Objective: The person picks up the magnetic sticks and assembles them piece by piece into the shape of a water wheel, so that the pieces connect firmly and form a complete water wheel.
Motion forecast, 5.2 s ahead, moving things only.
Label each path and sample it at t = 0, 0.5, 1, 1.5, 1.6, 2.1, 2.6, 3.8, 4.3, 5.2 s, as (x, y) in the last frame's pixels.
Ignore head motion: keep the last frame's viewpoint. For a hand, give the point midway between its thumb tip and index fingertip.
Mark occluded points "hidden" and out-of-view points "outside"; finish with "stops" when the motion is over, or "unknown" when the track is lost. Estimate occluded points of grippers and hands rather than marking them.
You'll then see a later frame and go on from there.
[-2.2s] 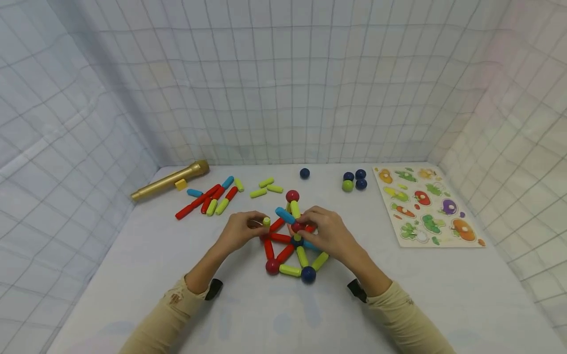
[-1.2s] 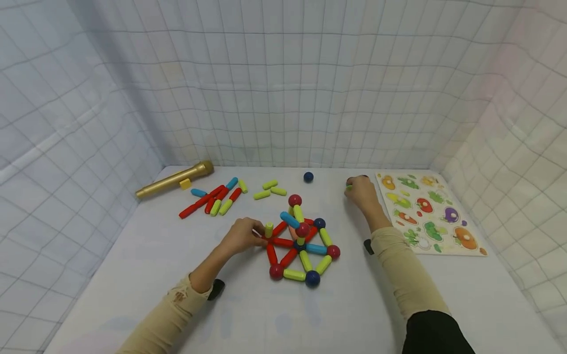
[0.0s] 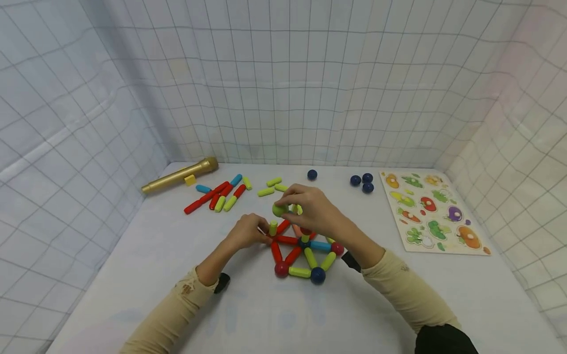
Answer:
green magnetic ball: (279, 208) (272, 215) (273, 216) (281, 203) (285, 200) (292, 198) stops
lime green magnetic stick: (273, 228) (272, 229) (272, 228) (279, 215) (283, 212) (289, 209) (289, 209) hidden hidden hidden
lime green magnetic stick: (266, 192) (266, 192) (266, 192) (266, 192) (266, 192) (270, 190) (268, 192) (294, 219) stops
lime green magnetic stick: (230, 204) (230, 204) (230, 204) (230, 204) (230, 204) (230, 204) (230, 204) (230, 204) (243, 211) (270, 227)
left hand: (263, 237) (263, 237) (262, 236) (267, 221) (270, 217) (263, 190) (260, 192) (225, 194) (225, 197) (263, 225)
right hand: (271, 212) (261, 217) (293, 222) (297, 230) stops

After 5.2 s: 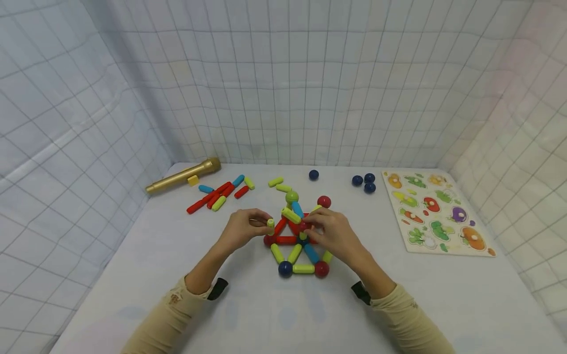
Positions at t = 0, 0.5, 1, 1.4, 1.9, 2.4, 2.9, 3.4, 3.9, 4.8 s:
green magnetic ball: (291, 197) (291, 197) (291, 197) (291, 197) (291, 197) (291, 197) hidden hidden hidden (314, 197)
dark blue magnetic ball: (369, 188) (369, 188) (369, 188) (370, 187) (369, 184) (298, 190) (278, 204) (270, 216) (271, 218) (282, 199)
lime green magnetic stick: (270, 226) (271, 229) (270, 232) (271, 231) (271, 231) (271, 230) (271, 231) (272, 231) (271, 230) (281, 210)
left hand: (264, 224) (264, 230) (262, 238) (262, 241) (262, 239) (262, 239) (262, 239) (262, 239) (262, 239) (268, 215)

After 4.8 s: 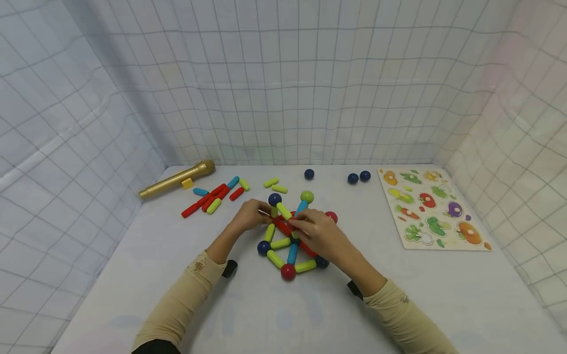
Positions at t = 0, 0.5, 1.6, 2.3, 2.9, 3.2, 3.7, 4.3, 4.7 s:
lime green magnetic stick: (214, 206) (214, 206) (214, 206) (217, 202) (240, 212) (261, 228) (265, 236) stops
red magnetic stick: (237, 194) hidden (280, 216) stops
left hand: (262, 216) (232, 190) (267, 214) (207, 203) (231, 216) (253, 231) (256, 240) stops
right hand: (283, 229) (283, 229) (284, 228) (284, 228) (284, 228) (284, 228) (284, 228) (343, 172) (353, 176)

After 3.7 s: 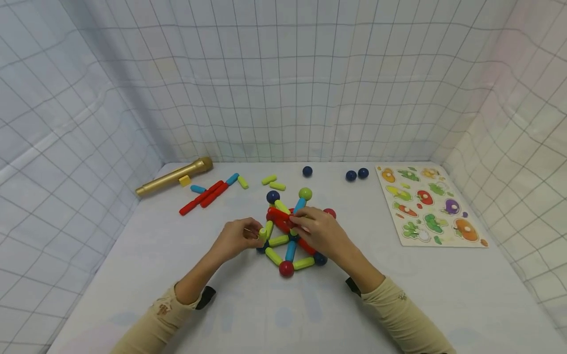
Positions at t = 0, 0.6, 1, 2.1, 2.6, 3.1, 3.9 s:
dark blue magnetic ball: (363, 173) (362, 174) (362, 174) (262, 198) (253, 212) (250, 227) (255, 221)
right hand: (282, 225) (342, 169) (352, 174) (256, 200) (242, 216) (241, 224) (307, 213)

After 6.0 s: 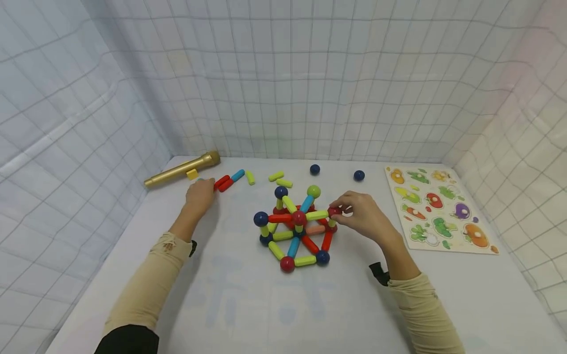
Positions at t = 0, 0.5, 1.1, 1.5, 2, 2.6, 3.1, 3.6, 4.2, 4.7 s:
green magnetic ball: (314, 192) (314, 192) (314, 192) (314, 192) (312, 189) (301, 185) stops
dark blue magnetic ball: (281, 192) (281, 192) (281, 192) (283, 192) (280, 194) (279, 206) stops
dark blue magnetic ball: (260, 218) (260, 218) (260, 218) (260, 218) (267, 225) (292, 237) stops
lime green magnetic stick: hidden hidden hidden hidden hidden (297, 194) (281, 224) stops
lime green magnetic stick: (290, 204) (290, 204) (290, 204) (290, 204) (292, 206) (297, 207) (305, 210) stops
lime green magnetic stick: (279, 204) (279, 204) hidden hidden hidden (278, 218) (299, 255) stops
lime green magnetic stick: (264, 230) (264, 230) (264, 230) (264, 230) (270, 237) (294, 249) stops
red magnetic stick: (280, 218) (280, 218) (280, 218) (280, 218) (288, 221) (303, 221) (309, 224) stops
red magnetic stick: hidden (269, 201) (272, 205) (272, 204) (275, 209) (285, 219) (290, 221) stops
red magnetic stick: (194, 202) (194, 202) (194, 202) (194, 202) (194, 202) (194, 202) (191, 199) (225, 196) (282, 190) (292, 195)
left hand: (210, 188) (262, 200) (265, 201) (272, 188) (270, 193) (238, 192) (189, 198) (216, 184) (275, 185) (285, 193)
right hand: (321, 214) (322, 214) (293, 219) (285, 220) (290, 219) (304, 215) stops

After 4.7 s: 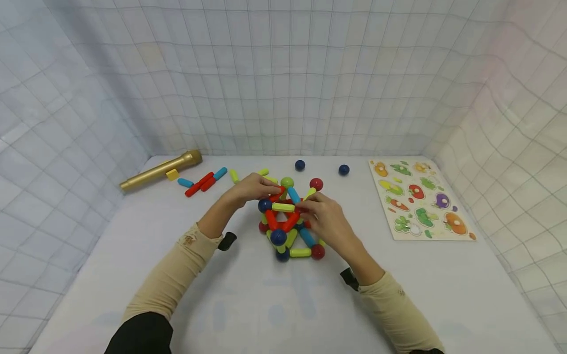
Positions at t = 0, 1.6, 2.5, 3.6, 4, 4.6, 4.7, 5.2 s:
magnetic stick-and-ball wheel structure: (292, 220) (293, 223) (293, 224) (296, 230) stops
green magnetic ball: (287, 183) (287, 183) (287, 183) (287, 183) (287, 183) (261, 225) (260, 228) (263, 231)
dark blue magnetic ball: (265, 205) (265, 205) (265, 205) (265, 205) (265, 205) (291, 250) (294, 251) (301, 248)
dark blue magnetic ball: (278, 237) (278, 237) (278, 237) (278, 237) (278, 237) (330, 236) (331, 234) (333, 226)
lime green magnetic stick: (263, 225) (263, 225) (263, 225) (263, 225) (263, 225) (261, 238) (262, 240) (265, 244)
lime green magnetic stick: (283, 207) (283, 207) (283, 207) (283, 207) (283, 207) (294, 230) stops
lime green magnetic stick: (284, 255) (284, 255) (284, 255) (284, 255) (284, 255) (292, 262) (294, 262) (301, 260)
lime green magnetic stick: (281, 249) (281, 249) (281, 249) (281, 249) (281, 249) (326, 246) (326, 244) (328, 238)
red magnetic stick: (291, 222) (291, 222) (291, 222) (291, 222) (291, 222) (311, 243) (312, 242) (317, 237)
red magnetic stick: (276, 194) (273, 227) (273, 227) (273, 227) (273, 227) (276, 237) (277, 239) (282, 240)
red magnetic stick: (206, 179) (206, 179) (203, 180) (270, 203) (270, 207) (266, 208) (265, 211) (263, 214)
right hand: (289, 212) (316, 227) (317, 226) (315, 227) (314, 226) (310, 218) (309, 216) (322, 220)

